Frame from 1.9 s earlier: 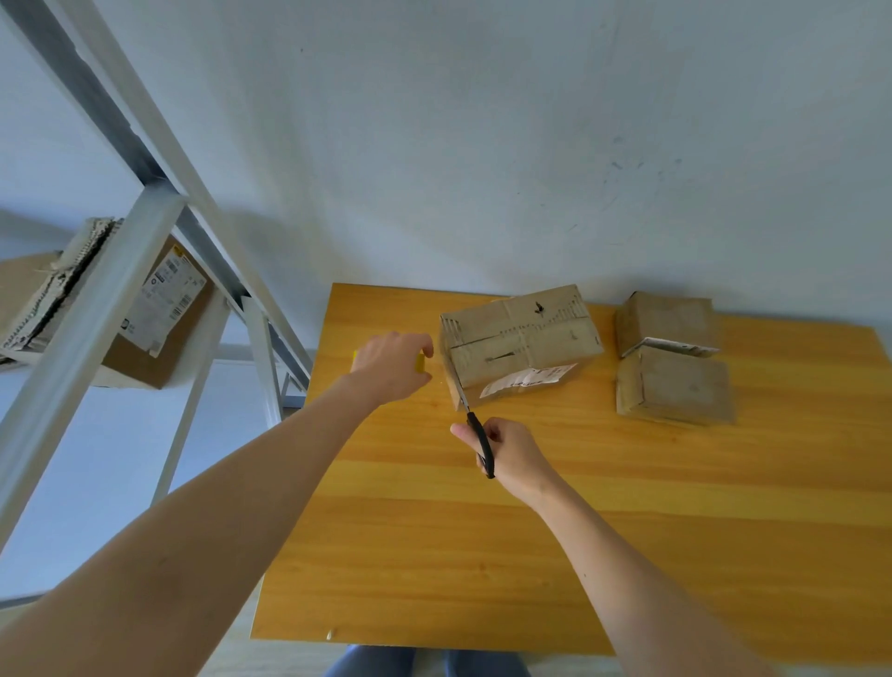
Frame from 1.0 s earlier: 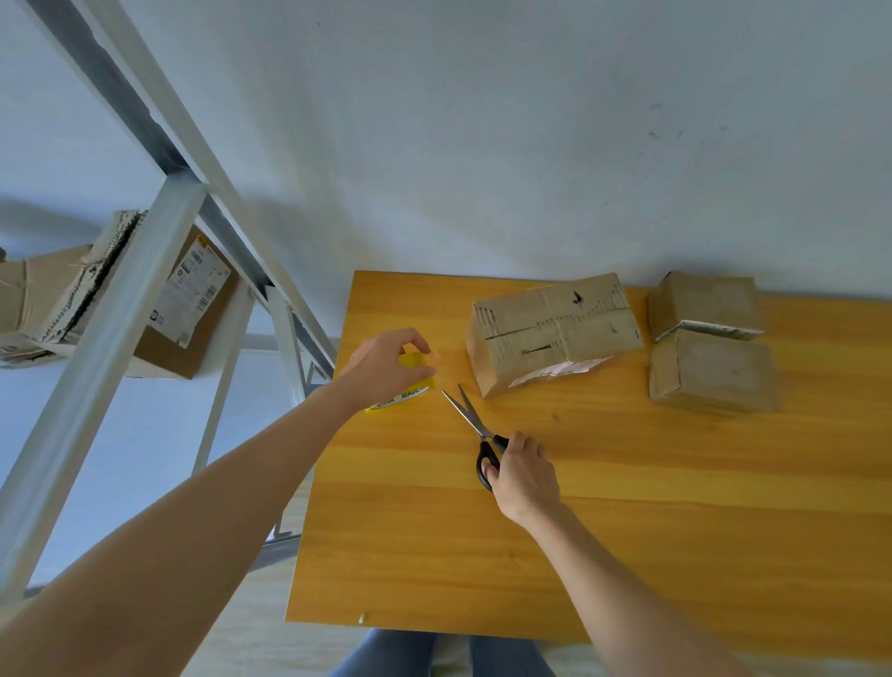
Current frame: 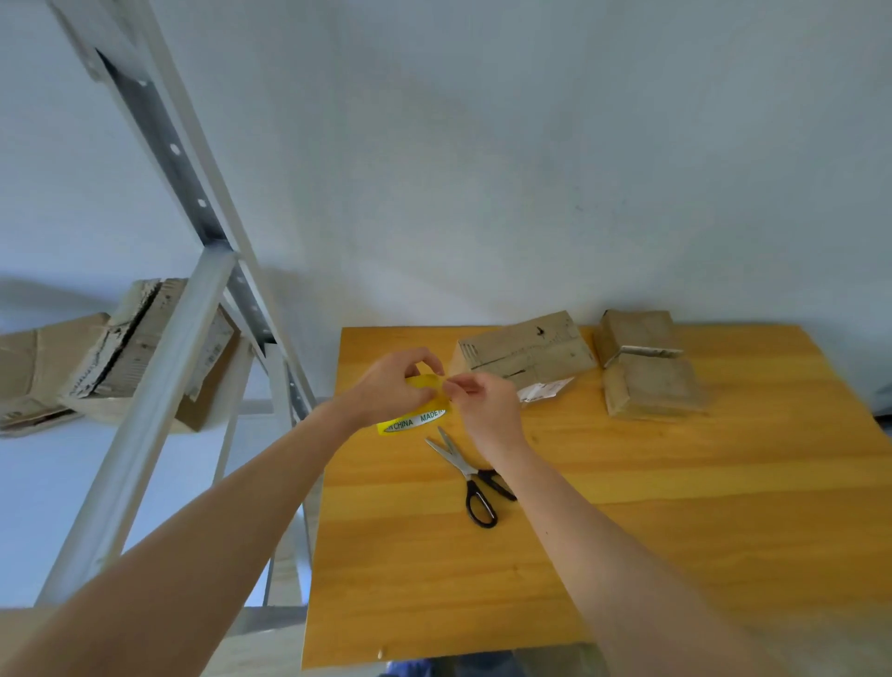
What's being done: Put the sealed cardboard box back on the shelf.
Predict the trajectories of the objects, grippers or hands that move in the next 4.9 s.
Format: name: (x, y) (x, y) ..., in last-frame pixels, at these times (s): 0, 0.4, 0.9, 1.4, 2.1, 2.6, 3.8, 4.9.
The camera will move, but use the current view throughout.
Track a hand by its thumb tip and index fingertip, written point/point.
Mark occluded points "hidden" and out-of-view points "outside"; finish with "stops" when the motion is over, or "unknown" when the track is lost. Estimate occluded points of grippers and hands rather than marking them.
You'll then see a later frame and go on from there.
yellow tape roll: (413, 406) (455, 373) (445, 365) (409, 369) (415, 378) (414, 373) (420, 379) (415, 386)
left hand: (434, 387)/(444, 374) (459, 375)/(427, 382) (459, 347)/(421, 353) (450, 348)/(409, 349) (458, 353)/(438, 352) (456, 348)/(437, 349) (460, 349)/(452, 340) (442, 351)/(441, 362)
right hand: (446, 381)/(442, 382) (501, 338)/(496, 345) (532, 324)/(528, 337) (554, 316)/(550, 322) (545, 320)/(547, 322) (545, 318)/(546, 321) (510, 344)/(522, 312) (455, 373)/(462, 332)

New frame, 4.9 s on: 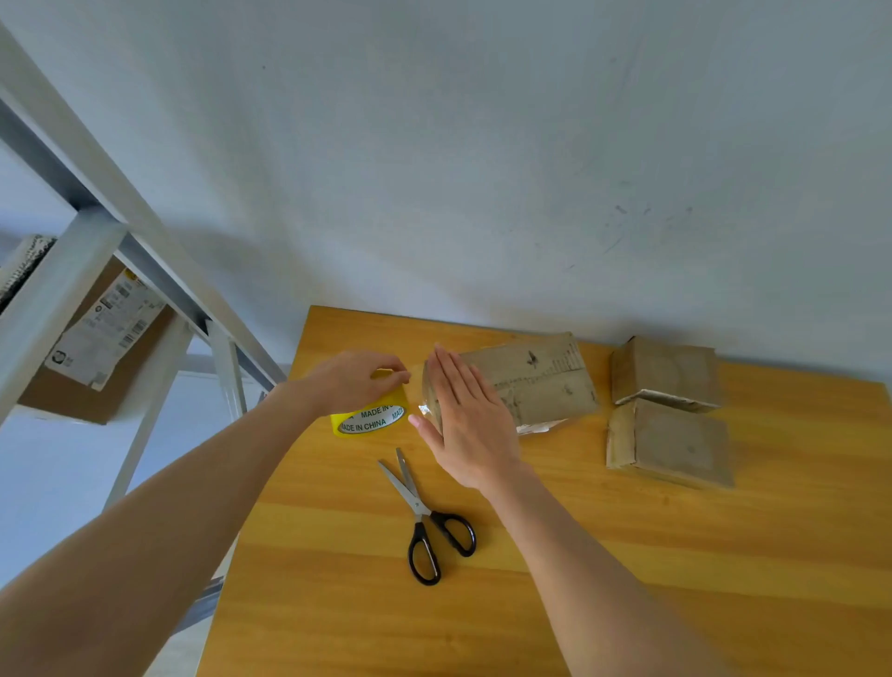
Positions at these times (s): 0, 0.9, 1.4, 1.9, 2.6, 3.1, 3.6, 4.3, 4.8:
yellow tape roll: (368, 408) (370, 416) (367, 420) (367, 423) (366, 421) (385, 393) (367, 415) (354, 440) (356, 463)
black-handled scissors: (422, 514) (421, 514) (427, 524) (436, 516) (431, 463) (432, 468) (434, 469) (434, 485) (441, 481)
left hand: (408, 369)/(407, 379) (406, 392)/(410, 384) (406, 398)/(408, 381) (405, 399)/(405, 382) (408, 400)/(410, 386) (395, 407)/(405, 385) (375, 423)/(382, 412) (381, 463)/(392, 410) (374, 425)/(390, 407)
right hand: (413, 408)/(435, 351) (418, 540)/(434, 511) (432, 551)/(452, 531) (404, 527)/(431, 550) (404, 464)/(422, 500) (405, 470)/(431, 514) (407, 469)/(434, 513) (405, 497)/(445, 516) (417, 495)/(458, 491)

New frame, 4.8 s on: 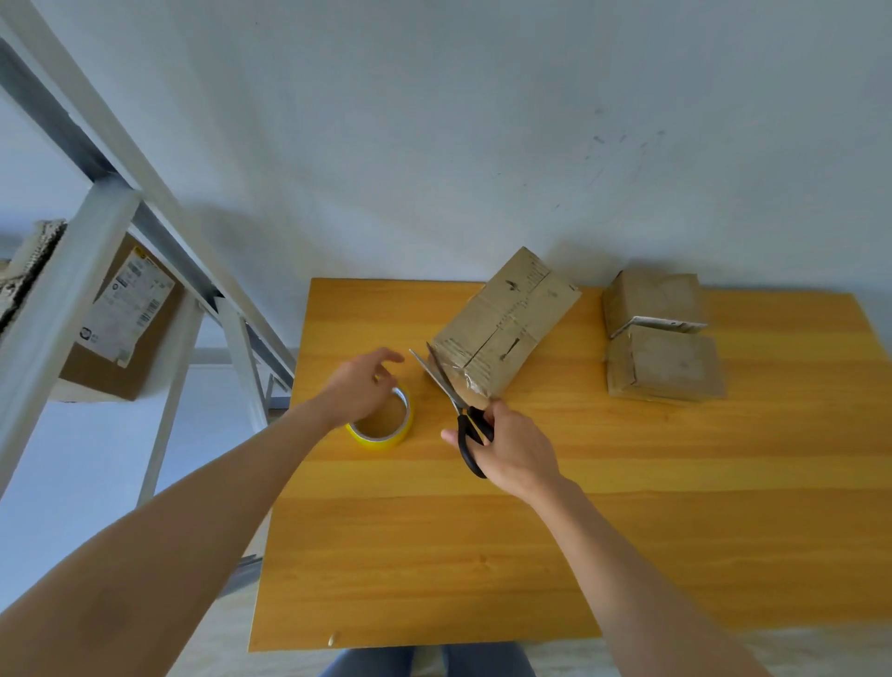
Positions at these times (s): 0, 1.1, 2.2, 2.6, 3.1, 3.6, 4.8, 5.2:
large cardboard box with white label: (503, 324) (528, 320) (542, 317) (546, 318) (536, 318) (542, 317) (524, 325) (523, 327)
black-handled scissors: (461, 410) (477, 431) (483, 454) stops
left hand: (390, 373)/(403, 357) (459, 307)/(475, 297) (477, 336)/(443, 292) (471, 315)/(445, 287) (467, 321)/(449, 285) (467, 304)/(462, 270) (463, 299)/(447, 276) (459, 292)/(453, 272)
right hand: (442, 423)/(478, 420) (462, 447)/(500, 437) (495, 522)/(507, 478) (512, 419)/(516, 419) (497, 304)/(500, 283) (487, 319)/(478, 284) (556, 300)/(584, 272) (579, 294)/(591, 274)

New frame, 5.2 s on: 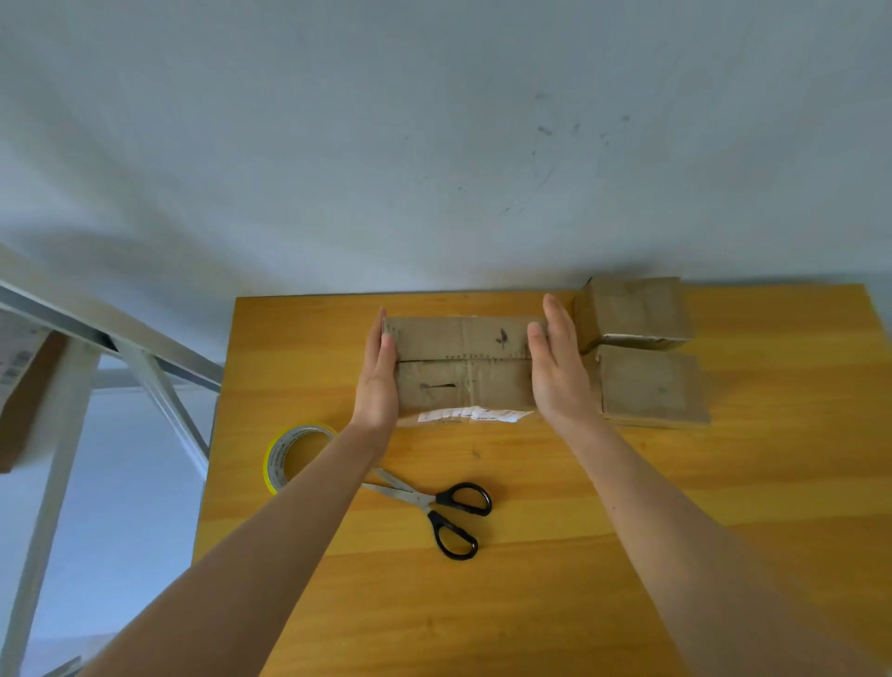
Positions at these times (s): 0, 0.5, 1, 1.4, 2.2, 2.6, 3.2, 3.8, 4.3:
yellow tape roll: (302, 459) (302, 459) (308, 458) (301, 458) (309, 444) (313, 423) (272, 397) (305, 380) (323, 378)
left hand: (385, 327)/(382, 299) (341, 352)/(345, 335) (316, 486)/(324, 467) (307, 480)/(317, 473) (297, 449)/(308, 445) (309, 412)/(297, 426) (317, 368)/(259, 374) (341, 360)/(306, 373) (354, 362)/(327, 373)
right hand: (532, 321)/(549, 292) (488, 354)/(494, 333) (378, 479)/(371, 441) (340, 453)/(337, 420) (351, 406)/(346, 399) (344, 386)/(347, 385) (396, 351)/(391, 356) (408, 351)/(424, 351) (345, 359)/(368, 300)

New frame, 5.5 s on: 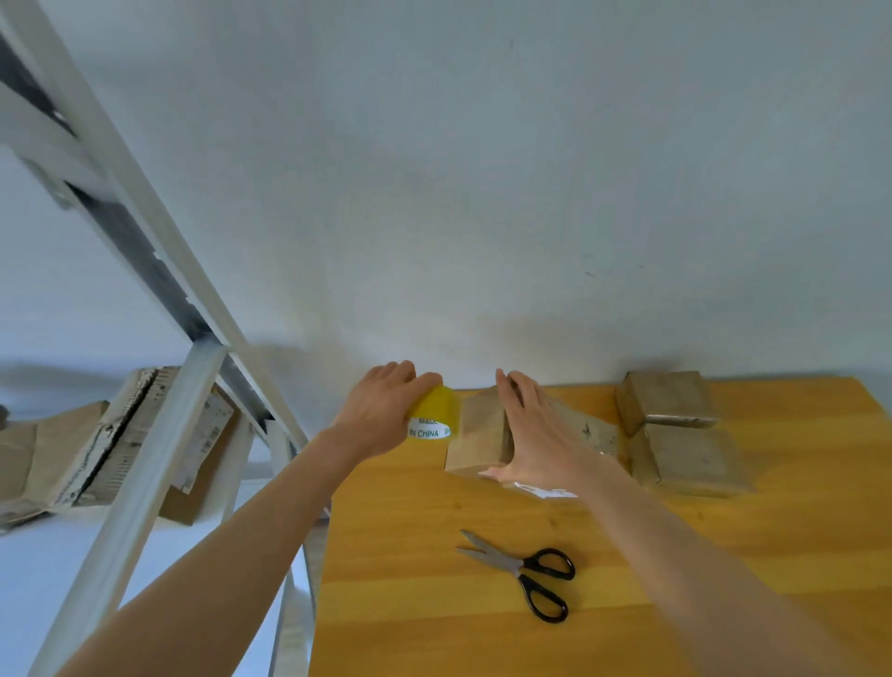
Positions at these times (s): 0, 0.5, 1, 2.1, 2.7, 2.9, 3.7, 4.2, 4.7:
large cardboard box with white label: (523, 444) (535, 451) (549, 456) (578, 457) (589, 469) (586, 467) (536, 463) (566, 478) (546, 479)
yellow tape roll: (429, 413) (479, 400) (506, 401) (500, 423) (503, 431) (502, 433) (500, 395) (555, 420) (593, 447)
left hand: (404, 407)/(437, 373) (444, 393)/(479, 346) (469, 399)/(495, 361) (472, 418)/(519, 380) (480, 431)/(495, 388) (482, 431)/(496, 390) (482, 391)/(477, 359) (537, 414)/(530, 391) (559, 442)/(571, 418)
right hand: (473, 471)/(498, 362) (525, 462)/(559, 362) (553, 474)/(568, 374) (607, 499)/(617, 397) (521, 477)/(544, 368) (517, 479)/(540, 376) (531, 463)/(564, 368) (581, 499)/(600, 402) (590, 529)/(599, 435)

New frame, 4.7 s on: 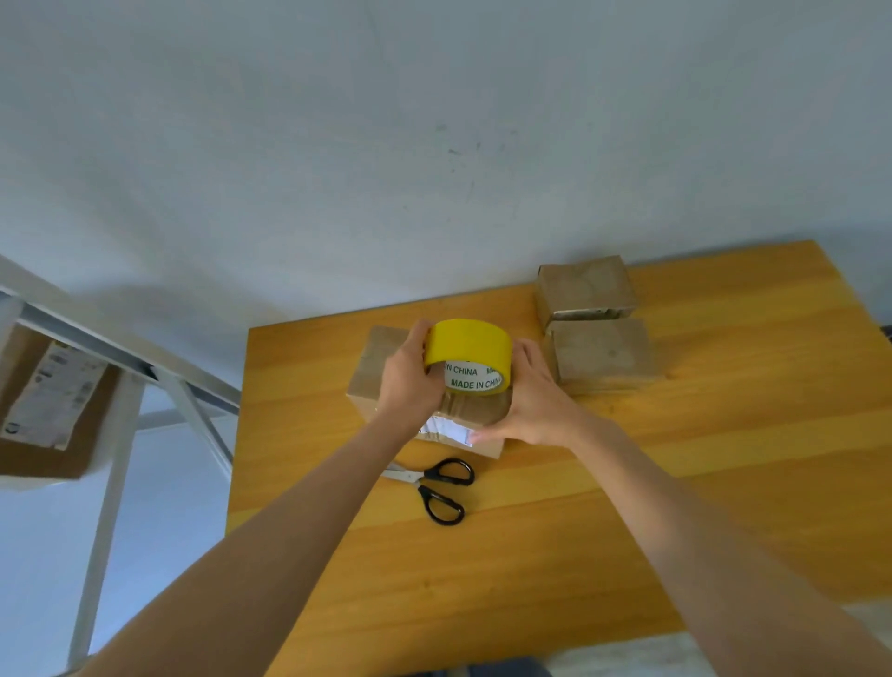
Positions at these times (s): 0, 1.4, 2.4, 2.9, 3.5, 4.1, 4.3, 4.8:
large cardboard box with white label: (429, 394) (447, 369) (447, 365) (447, 365) (440, 358) (406, 370) (378, 372) (395, 376)
yellow tape roll: (468, 356) (374, 329) (340, 343) (347, 347) (343, 355) (322, 333) (301, 308) (350, 297)
left hand: (431, 355)/(444, 328) (342, 332)/(349, 308) (307, 348)/(316, 316) (315, 354)/(324, 323) (314, 362)/(314, 332) (293, 336)/(297, 294) (269, 306)/(269, 255) (320, 299)/(312, 252)
right hand: (463, 441)/(486, 341) (488, 412)/(503, 316) (492, 411)/(503, 315) (498, 409)/(505, 307) (359, 404)/(373, 299) (340, 393)/(362, 298) (328, 379)/(353, 276) (376, 384)/(409, 274)

